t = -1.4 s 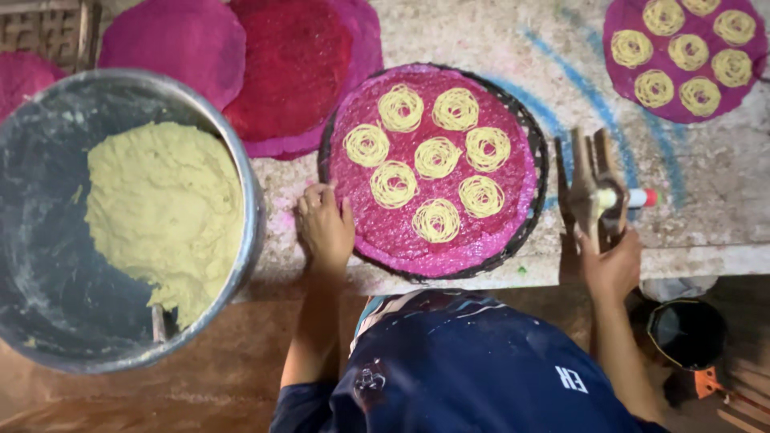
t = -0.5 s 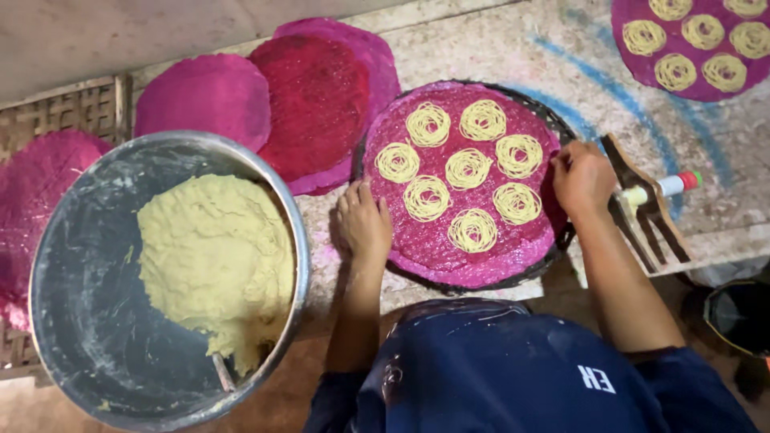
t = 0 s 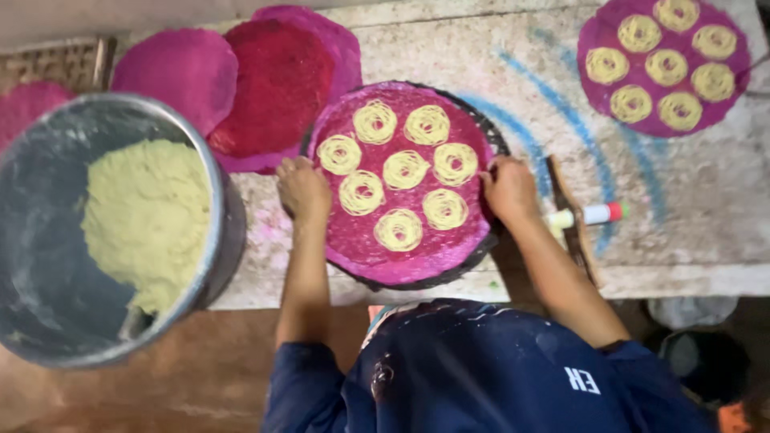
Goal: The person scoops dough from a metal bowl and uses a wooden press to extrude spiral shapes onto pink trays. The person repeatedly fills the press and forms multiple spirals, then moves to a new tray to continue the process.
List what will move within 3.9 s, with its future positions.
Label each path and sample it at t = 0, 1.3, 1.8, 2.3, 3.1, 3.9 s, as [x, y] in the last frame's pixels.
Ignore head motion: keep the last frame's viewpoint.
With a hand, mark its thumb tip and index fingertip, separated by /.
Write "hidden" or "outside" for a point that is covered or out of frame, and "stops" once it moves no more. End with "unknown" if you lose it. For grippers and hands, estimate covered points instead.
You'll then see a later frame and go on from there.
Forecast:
wooden press half with barrel and green nozzle: [577, 218] [577, 218] [577, 218] [577, 218] [503, 144] [376, 234]
wooden press half with white plunger: [551, 223] [551, 223] [551, 223] [551, 223] [544, 144] [371, 206]
dark red mat with eight dough spirals: [404, 178] [628, 90] [624, 80] stops
left hand: [319, 170]/[304, 165] [669, 6]/outside [584, 81]/[591, 63] [302, 244]/[275, 239] [303, 216]/[291, 184] [249, 213]/[264, 208]
right hand: [482, 177]/[491, 170] outside [735, 182]/[747, 171] [524, 276]/[583, 232] [515, 220]/[507, 199] [385, 210]/[429, 235]

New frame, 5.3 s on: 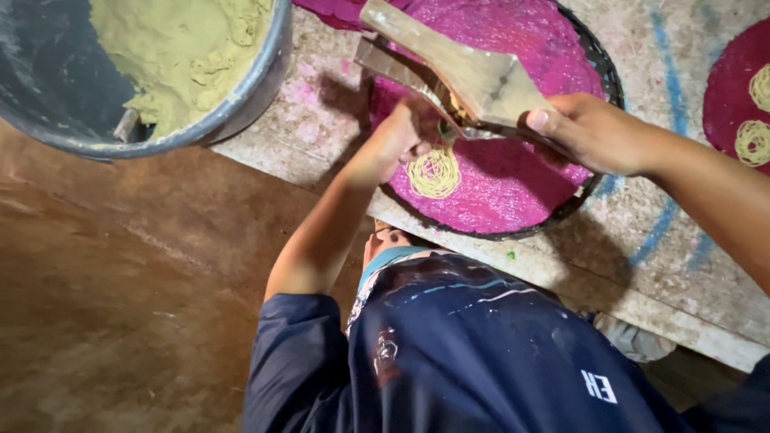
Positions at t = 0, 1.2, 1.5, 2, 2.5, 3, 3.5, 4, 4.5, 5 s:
wooden press half with barrel and green nozzle: [451, 113] [445, 117] [442, 115] [450, 110] [459, 96] [448, 57] [494, 63] [612, 129] [639, 184] [671, 207]
wooden press half with white plunger: [481, 82] [461, 89] [459, 81] [467, 73] [474, 61] [472, 29] [524, 34] [657, 131] [691, 196] [731, 229]
left hand: [423, 113]/[434, 101] [306, 20]/[349, 41] [293, 7]/[342, 27] [304, 8]/[353, 26] outside/[366, 16] [419, 70]/[444, 63] [407, 123]/[404, 115] [429, 123]/[443, 104] [425, 116]/[446, 90] [452, 164]/[449, 162]
right hand: [532, 118]/[535, 150] [495, 94]/[508, 131] [503, 88]/[524, 133] [513, 77]/[536, 129] [519, 70]/[544, 117] [520, 50]/[535, 90] [565, 79]/[540, 122] [664, 187]/[596, 190] [673, 253]/[604, 235] [710, 294]/[633, 272]

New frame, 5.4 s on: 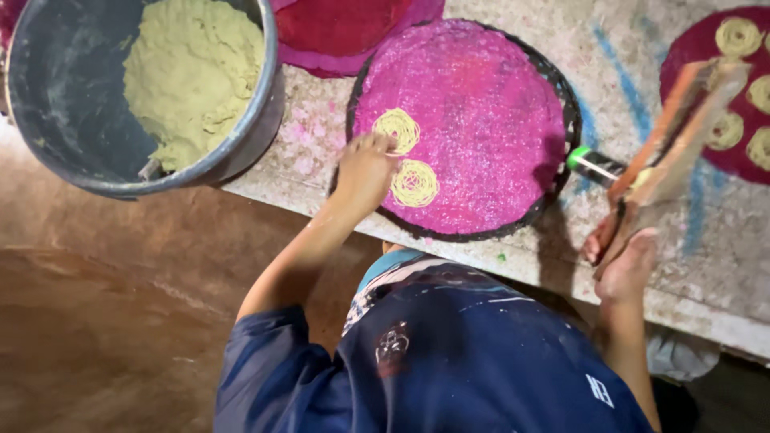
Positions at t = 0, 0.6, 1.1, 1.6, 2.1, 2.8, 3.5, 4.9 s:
wooden press half with barrel and green nozzle: [633, 174] [322, 291] [92, 186] [178, 128] [173, 131] [125, 140] [53, 140] [145, 149]
wooden press half with white plunger: [669, 168] [287, 372] [100, 253] outside outside stops
thin wooden dough spatula: [149, 168] [149, 168] [149, 168] [149, 168] [149, 168] [149, 168] [217, 152] hidden
left hand: [395, 169]/[394, 165] [360, 321]/[382, 274] [163, 225]/[179, 196] [205, 142]/[223, 134] [204, 139]/[200, 123] [156, 118]/[48, 82] [81, 122]/[0, 103] [189, 143]/[134, 100]
right hand: [656, 239]/[603, 232] [405, 291]/[383, 226] [324, 167]/[315, 151] [213, 25]/outside [182, 26]/[169, 16] [142, 97]/[72, 98] [241, 139]/[241, 137] [162, 111]/[162, 105]

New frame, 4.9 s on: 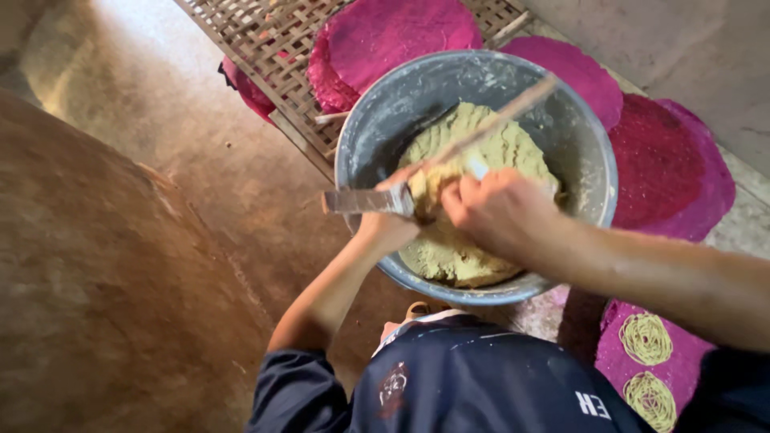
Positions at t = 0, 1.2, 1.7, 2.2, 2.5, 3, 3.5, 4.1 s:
wooden press half with barrel and green nozzle: [403, 198] [387, 201] [369, 179] [372, 168] [389, 150] [498, 219] [576, 278] [733, 315]
wooden press half with white plunger: [463, 144] [463, 144] [463, 144] [463, 144] [463, 144] [641, 154] [646, 350] outside
bright pink round mat: [668, 355] [668, 355] [668, 355] [668, 355] [668, 355] [668, 355] [668, 355] [619, 284]
round black woven tray: [719, 337] [719, 337] [719, 337] [719, 337] [719, 337] [719, 337] [719, 337] [621, 287]
thin wooden dough spatula: hidden [467, 198] [459, 178] [469, 200] [456, 193] [454, 184] [451, 175] [451, 175]
left hand: [439, 215]/[428, 163] [413, 196]/[409, 156] [397, 179]/[385, 134] [407, 160]/[389, 112] [404, 136]/[382, 98] [489, 256]/[505, 230] [601, 354]/[640, 330] [597, 226]/[608, 179]
right hand: [473, 201]/[475, 197] [571, 232]/[554, 212] [542, 209]/[521, 184] [483, 216]/[465, 178] [468, 211]/[457, 176] [596, 187]/[653, 122] [640, 357]/[653, 334] outside/[689, 364]

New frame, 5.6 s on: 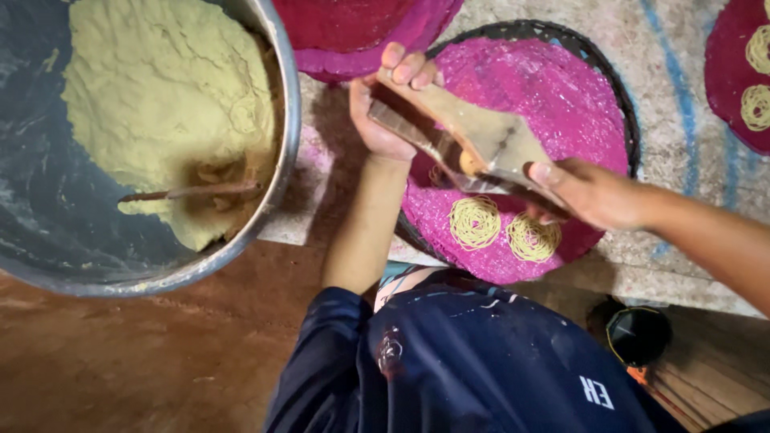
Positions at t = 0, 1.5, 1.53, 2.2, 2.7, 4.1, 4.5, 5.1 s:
wooden press half with barrel and green nozzle: [463, 168] [467, 123] [468, 122] [496, 139] [479, 102] [493, 74] [524, 86] [522, 101]
wooden press half with white plunger: [491, 136] [516, 105] [517, 104] [539, 106] [514, 79] [543, 59] [579, 62] [563, 81]
left hand: [354, 79]/[385, 65] [439, 129]/[454, 112] [437, 133]/[450, 110] [389, 12]/[436, 21] outside/[410, 17] [483, 102]/[477, 74] [469, 65]/[474, 32] outside/[477, 15]
right hand: [537, 165]/[534, 209] [555, 143]/[546, 170] [556, 143]/[547, 169] [578, 127]/[560, 180] [544, 104]/[548, 141] [568, 97]/[562, 125] [602, 107]/[574, 146] [584, 100]/[581, 144]

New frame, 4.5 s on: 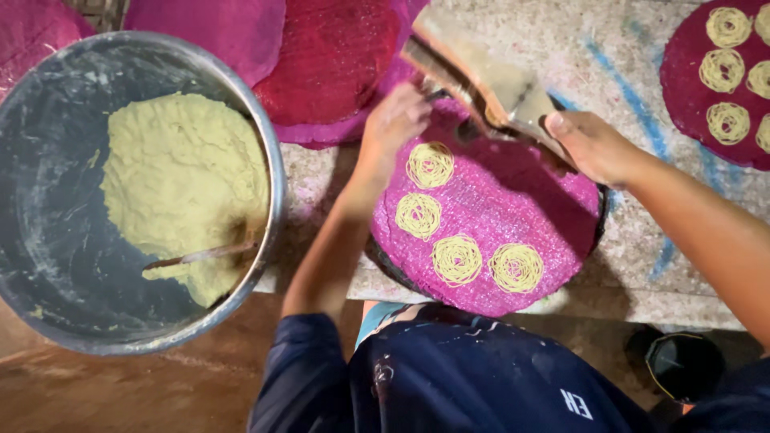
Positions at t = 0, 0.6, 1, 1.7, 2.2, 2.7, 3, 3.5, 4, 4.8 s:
wooden press half with barrel and green nozzle: [479, 112] [482, 125] [486, 121] [500, 94] [515, 82] [410, 182] [354, 374] [147, 360] [67, 353] [67, 338]
wooden press half with white plunger: [508, 87] [507, 101] [511, 95] [527, 70] [548, 64] [448, 163] [428, 431] [225, 420] outside outside
thin wooden dough spatula: [200, 255] [200, 255] [200, 255] [200, 255] [200, 255] [200, 255] [200, 255] [200, 255] [212, 270] [264, 275]
left hand: [419, 104]/[422, 76] [401, 40]/[426, 60] [398, 31]/[425, 48] [417, 14]/[444, 21] [464, 123]/[475, 94] [471, 170]/[483, 130] [410, 396]/[427, 357] [198, 375]/[218, 335] [92, 326]/[22, 326] [90, 307]/[25, 311]
right hand: [550, 119]/[539, 157] [537, 115]/[549, 154] [547, 112]/[558, 153] [560, 92]/[566, 117] [569, 96]/[571, 113] [520, 192]/[536, 120] [485, 391]/[474, 338] [317, 247]/[306, 247] [244, 259]/[243, 250] [282, 263]/[285, 252]

